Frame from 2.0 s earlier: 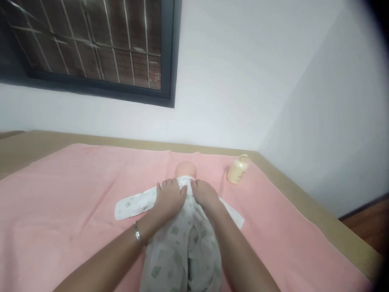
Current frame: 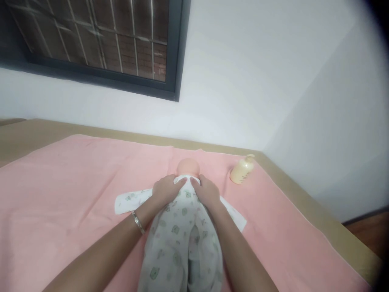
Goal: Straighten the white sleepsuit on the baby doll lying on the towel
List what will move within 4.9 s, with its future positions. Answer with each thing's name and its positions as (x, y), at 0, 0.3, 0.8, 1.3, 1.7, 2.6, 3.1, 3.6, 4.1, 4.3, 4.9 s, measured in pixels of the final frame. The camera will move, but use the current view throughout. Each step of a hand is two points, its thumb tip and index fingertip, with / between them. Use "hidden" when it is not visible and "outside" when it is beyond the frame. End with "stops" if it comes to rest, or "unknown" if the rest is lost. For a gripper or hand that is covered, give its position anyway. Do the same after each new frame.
left hand: (185, 177)/(179, 183) (185, 177)/(179, 183) (185, 178)/(179, 184) (185, 177)/(178, 184) (185, 177)/(178, 184) (185, 177)/(178, 184) (185, 179)/(179, 185) (185, 181)/(179, 186) (186, 182)/(179, 185) (187, 188)/(181, 185) (186, 189)/(180, 185)
right hand: (193, 178)/(197, 183) (193, 177)/(197, 183) (193, 177)/(197, 183) (193, 178)/(197, 182) (193, 177)/(197, 183) (193, 177)/(196, 183) (192, 179)/(195, 188) (194, 180)/(194, 191) (194, 183)/(194, 193) (195, 181)/(194, 188) (197, 182)/(196, 186)

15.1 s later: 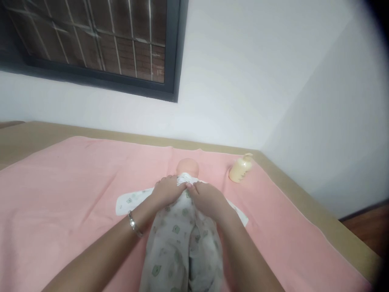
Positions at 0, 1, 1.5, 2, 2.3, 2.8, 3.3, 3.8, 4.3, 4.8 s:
baby doll in white patterned sleepsuit: (184, 221) (184, 222) (185, 221) (185, 221) (184, 221) (184, 222) (184, 222) (183, 215) (183, 211) (184, 201)
right hand: (190, 183)/(191, 193) (196, 176)/(198, 185) (196, 176)/(198, 185) (196, 176)/(198, 185) (196, 176)/(198, 185) (196, 176)/(198, 185) (196, 176)/(198, 185) (191, 183)/(192, 189) stops

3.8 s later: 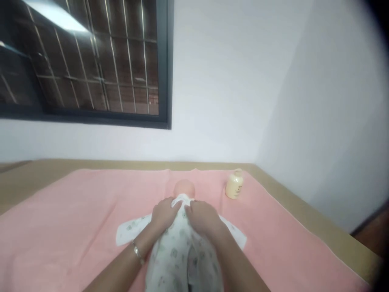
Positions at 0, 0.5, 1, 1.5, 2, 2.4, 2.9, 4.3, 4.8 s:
baby doll in white patterned sleepsuit: (182, 241) (182, 236) (183, 226) (184, 229) (183, 236) (184, 241) (184, 242) (183, 250) (184, 249)
right hand: (187, 206)/(190, 212) (187, 204)/(188, 213) (187, 203)/(190, 213) (187, 202)/(190, 213) (190, 200)/(190, 211) stops

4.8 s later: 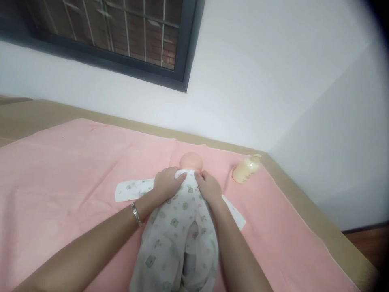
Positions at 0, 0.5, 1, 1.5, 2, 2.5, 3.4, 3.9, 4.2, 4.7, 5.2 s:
baby doll in white patterned sleepsuit: (181, 217) (181, 217) (182, 216) (181, 217) (179, 218) (180, 208) (176, 205) stops
left hand: (185, 173)/(178, 180) (185, 173)/(178, 180) (179, 170)/(179, 172) (190, 183)/(183, 192) (181, 174)/(174, 182) (201, 238)/(200, 236) (192, 241)/(199, 238) (189, 244)/(198, 241) stops
right hand: (197, 172)/(199, 181) (198, 172)/(200, 182) (212, 172)/(208, 179) (196, 173)/(194, 178) (188, 176)/(189, 187) (201, 171)/(201, 182) (186, 195)/(179, 174) (184, 198)/(175, 179) (184, 198)/(176, 180) (185, 195)/(180, 175) (185, 197)/(175, 182)

